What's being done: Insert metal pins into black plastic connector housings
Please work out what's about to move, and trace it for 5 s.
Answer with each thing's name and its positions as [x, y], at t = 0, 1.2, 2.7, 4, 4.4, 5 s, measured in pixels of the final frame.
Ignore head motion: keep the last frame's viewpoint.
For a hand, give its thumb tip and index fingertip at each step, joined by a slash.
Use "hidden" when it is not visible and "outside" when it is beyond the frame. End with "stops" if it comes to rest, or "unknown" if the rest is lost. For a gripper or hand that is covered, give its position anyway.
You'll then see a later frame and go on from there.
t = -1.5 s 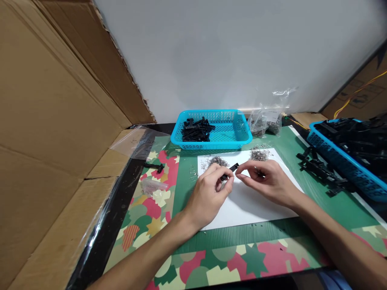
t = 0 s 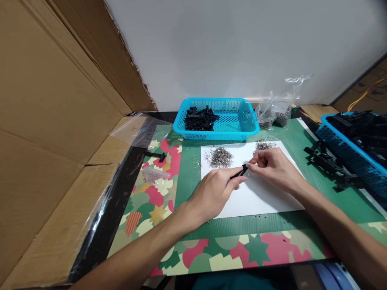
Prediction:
black plastic connector housing: [238, 173] [245, 181] [237, 161] [218, 143] [221, 143] [221, 144]
thin metal pick tool: hidden [264, 164] [279, 154] hidden hidden hidden
left hand: [245, 178]/[249, 175] [251, 189]/[252, 179] [242, 172]/[246, 163] [224, 152]/[224, 155] [226, 153]/[225, 156] [227, 153]/[227, 157]
right hand: [247, 165]/[252, 171] [272, 141]/[257, 170] [311, 128]/[269, 150] [239, 167]/[233, 171] [241, 168]/[229, 167] [242, 168]/[230, 168]

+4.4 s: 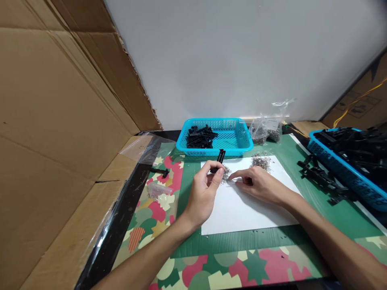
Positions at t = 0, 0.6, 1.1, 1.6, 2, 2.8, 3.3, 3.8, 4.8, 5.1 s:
black plastic connector housing: [219, 160] [220, 161] [220, 162] [220, 162] [221, 163] [228, 169] [224, 167] [226, 169] [230, 168] [231, 168]
left hand: [224, 169]/[223, 172] [225, 169]/[225, 173] [226, 171]/[226, 174] [226, 170]/[226, 174] [227, 171]/[228, 174] [237, 180]/[239, 178] [231, 174]/[232, 182] [230, 179]/[229, 186] [235, 183]/[231, 163] [233, 183]/[231, 162]
right hand: [239, 183]/[228, 182] [240, 182]/[229, 182] [242, 182]/[231, 180] [243, 181]/[233, 181] [236, 180]/[234, 180] [236, 171]/[239, 173] [231, 176]/[232, 178] [235, 178]/[228, 177] [238, 180]/[235, 184] [236, 181]/[233, 184]

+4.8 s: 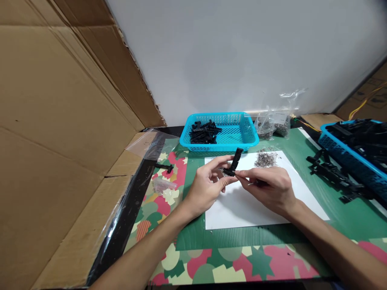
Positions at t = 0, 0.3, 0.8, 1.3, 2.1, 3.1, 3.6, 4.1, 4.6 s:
black plastic connector housing: [234, 163] [234, 163] [237, 167] [236, 174] [245, 191] [245, 191] [244, 192] [248, 187] [239, 172]
left hand: [239, 178]/[235, 158] [237, 179]/[235, 157] [238, 180]/[239, 164] [239, 181]/[235, 164] [242, 195]/[245, 190] [244, 194]/[245, 192] [244, 195]/[244, 193] [242, 191]/[243, 189] [231, 178]/[236, 170]
right hand: [242, 175]/[239, 179] [240, 177]/[237, 179] [243, 174]/[238, 177] [245, 174]/[241, 179] [247, 159]/[248, 186] [245, 164]/[254, 193] [243, 163]/[254, 191] [263, 156]/[253, 183] [247, 165]/[243, 170]

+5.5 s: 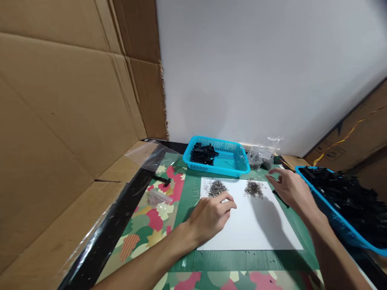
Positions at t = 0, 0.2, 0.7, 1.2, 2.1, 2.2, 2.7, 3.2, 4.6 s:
black plastic connector housing: hidden hidden [218, 160] [231, 171] [228, 189] [228, 185] stops
left hand: [226, 209]/[236, 211] [225, 212]/[236, 212] [226, 212]/[235, 210] [227, 186]/[228, 183] [228, 180]/[229, 179] [228, 181]/[231, 182] [229, 182]/[226, 186] [232, 186]/[232, 200] [235, 192]/[236, 201]
right hand: [269, 177]/[269, 176] [228, 162]/[227, 161] [224, 162]/[222, 159] [236, 178]/[238, 180] [255, 195]/[253, 200] [255, 196]/[251, 200] [258, 202]/[254, 205] [256, 196]/[251, 199] [252, 195]/[248, 197]

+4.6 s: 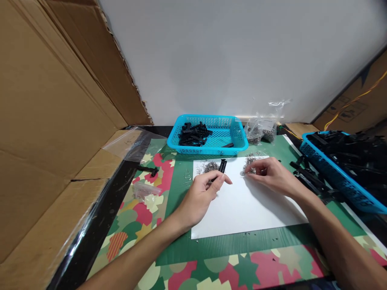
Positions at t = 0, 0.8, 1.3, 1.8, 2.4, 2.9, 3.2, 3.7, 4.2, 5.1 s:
black plastic connector housing: [221, 168] [221, 168] [221, 170] [228, 170] [232, 183] [234, 187] [234, 188] [234, 190] [233, 189] [238, 196]
left hand: [225, 176]/[229, 185] [225, 176]/[230, 185] [226, 176]/[222, 173] [236, 183]/[235, 177] [233, 188]/[224, 200] [233, 190]/[225, 205] [234, 191]/[225, 205] [238, 195]/[225, 205] [236, 193]/[224, 206] [241, 202]/[228, 211]
right hand: [249, 174]/[245, 176] [244, 178]/[243, 183] [237, 185]/[241, 190] [241, 176]/[242, 177] [239, 173]/[247, 176] [238, 183]/[245, 186] [238, 184]/[246, 187] [238, 183]/[243, 188] [236, 180]/[242, 188] [272, 151]/[247, 161]

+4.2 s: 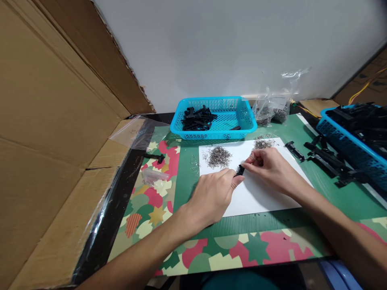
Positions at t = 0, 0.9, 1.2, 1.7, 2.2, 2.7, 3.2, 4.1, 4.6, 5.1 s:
black plastic connector housing: [239, 172] [245, 178] [246, 179] [246, 177] [247, 176] [230, 154] [182, 142] [212, 146] [223, 154] [222, 156]
thin metal pick tool: hidden [270, 161] [263, 166] [259, 167] hidden hidden hidden hidden hidden hidden
left hand: [242, 175]/[230, 188] [248, 184]/[235, 193] [249, 187]/[236, 192] [248, 184]/[234, 192] [245, 180]/[234, 195] [232, 163]/[229, 175] [182, 140]/[189, 142] [221, 150]/[221, 153] [233, 158]/[231, 160] [232, 161]/[232, 164]
right hand: [242, 163]/[249, 171] [284, 128]/[254, 142] [265, 137]/[260, 170] [257, 139]/[257, 169] [251, 139]/[254, 169] [318, 122]/[283, 160] [214, 180]/[213, 179] [226, 166]/[228, 168] [231, 164]/[228, 157] [229, 164]/[232, 160]

